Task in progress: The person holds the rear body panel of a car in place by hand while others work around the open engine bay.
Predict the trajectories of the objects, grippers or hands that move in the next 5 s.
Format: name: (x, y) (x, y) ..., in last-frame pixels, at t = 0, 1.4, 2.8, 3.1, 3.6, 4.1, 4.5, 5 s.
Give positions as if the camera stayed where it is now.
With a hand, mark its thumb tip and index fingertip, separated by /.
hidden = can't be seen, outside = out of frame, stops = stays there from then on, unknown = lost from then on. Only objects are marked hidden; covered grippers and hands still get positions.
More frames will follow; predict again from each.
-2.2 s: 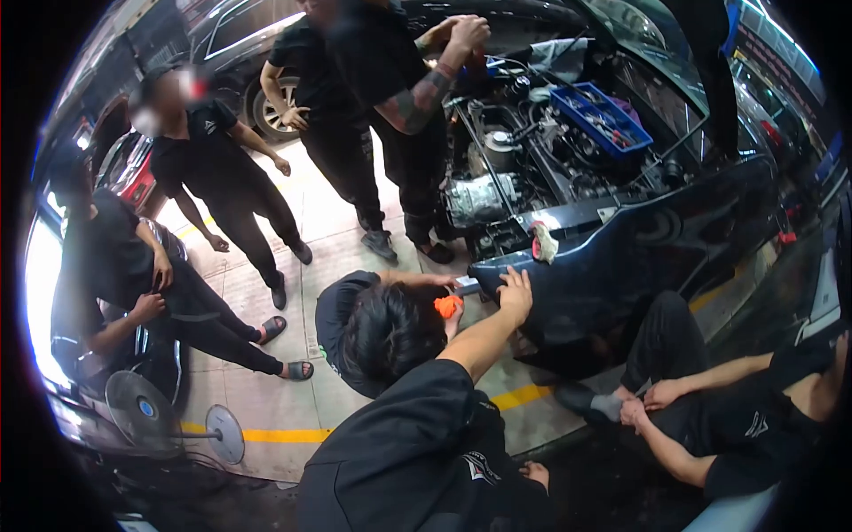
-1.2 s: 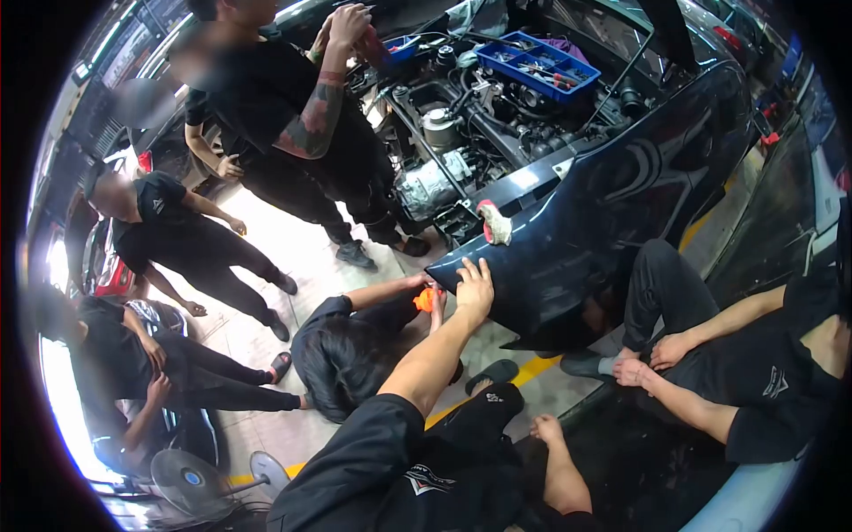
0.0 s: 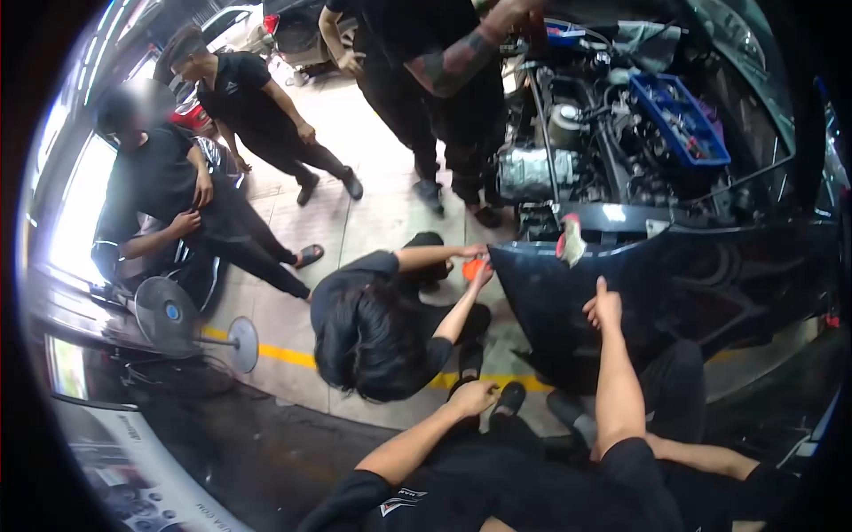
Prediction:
left hand: (498, 396)/(494, 388) (394, 435)/(399, 439) (399, 424)/(399, 425) stops

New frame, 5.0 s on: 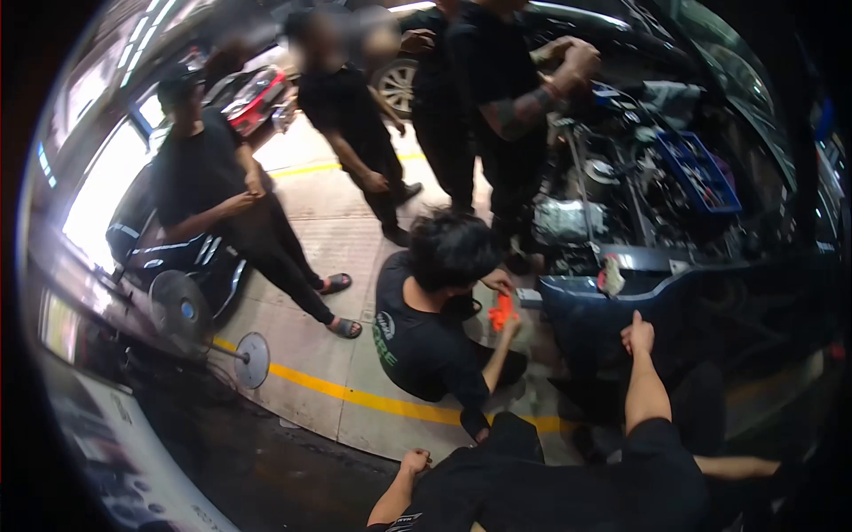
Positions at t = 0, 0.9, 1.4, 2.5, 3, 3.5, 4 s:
dark car fender panel: (672, 313) (670, 314) (673, 312) (674, 312) (673, 309) (699, 320) (700, 319)
left hand: (428, 451)/(430, 454) (429, 451)/(430, 453) (429, 452)/(431, 453) (430, 451)/(432, 453) (431, 450)/(432, 452) (445, 414)/(440, 421) (440, 431)/(439, 437)

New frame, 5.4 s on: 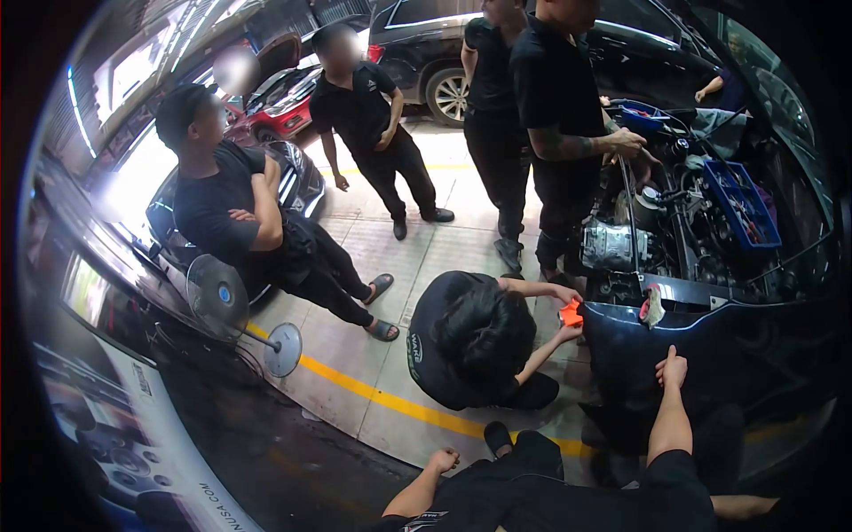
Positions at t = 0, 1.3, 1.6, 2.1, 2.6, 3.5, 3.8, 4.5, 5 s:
dark car fender panel: (699, 352) (701, 361) (702, 356) (712, 354) (707, 353) (701, 351) (715, 370) stops
left hand: (458, 454)/(458, 456) (458, 457)/(457, 461) (461, 453)/(459, 458) (457, 432)/(452, 434) (454, 434)/(451, 438) (413, 454)/(404, 444) (428, 456)/(426, 443) (408, 477)/(409, 470) (419, 491)/(415, 486)
right hand: (674, 344)/(659, 368) (675, 346)/(660, 370) (674, 345)/(659, 369) (675, 348)/(659, 370) (673, 346)/(659, 369) (675, 344)/(659, 369) (649, 386)/(630, 400) (581, 470)/(573, 476) (542, 494)/(539, 498)

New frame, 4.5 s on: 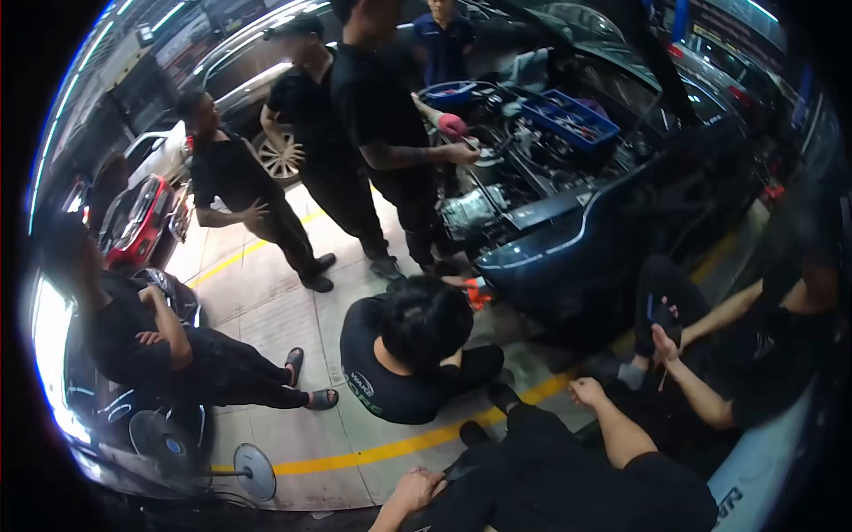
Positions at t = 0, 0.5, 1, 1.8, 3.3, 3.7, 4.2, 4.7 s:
dark car fender panel: (619, 237) (619, 237) (619, 237) (619, 237) (619, 237) (618, 219) stops
left hand: (445, 483)/(440, 479) (464, 486)/(456, 486) (455, 492)/(450, 491) (457, 481)/(452, 476) (487, 404)/(488, 410) (481, 420)/(481, 425) (488, 398)/(489, 403) (515, 363)/(512, 365)
right hand: (572, 383)/(570, 392) (559, 423)/(560, 429) (563, 431)/(565, 431) (555, 422)/(555, 428) (579, 285)/(583, 285) (596, 279)/(606, 260) stops

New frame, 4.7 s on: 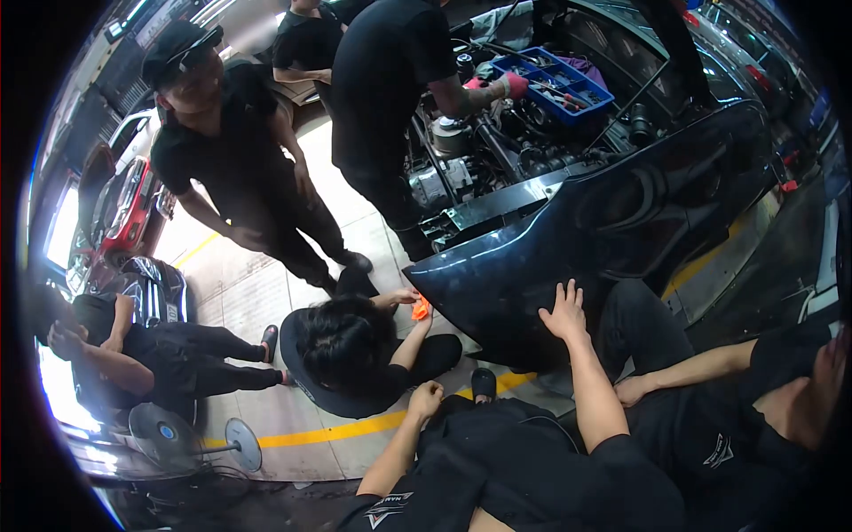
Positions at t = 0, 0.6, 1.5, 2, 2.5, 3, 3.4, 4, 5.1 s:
dark car fender panel: (586, 239) (589, 233) (580, 224) (579, 223) (578, 220) (575, 221) (577, 223) (577, 227) (564, 230)
left hand: (441, 388)/(439, 387) (437, 275)/(438, 274) (434, 241)/(432, 246) stops
right hand: (544, 311)/(562, 283) (584, 236)/(591, 228) stops

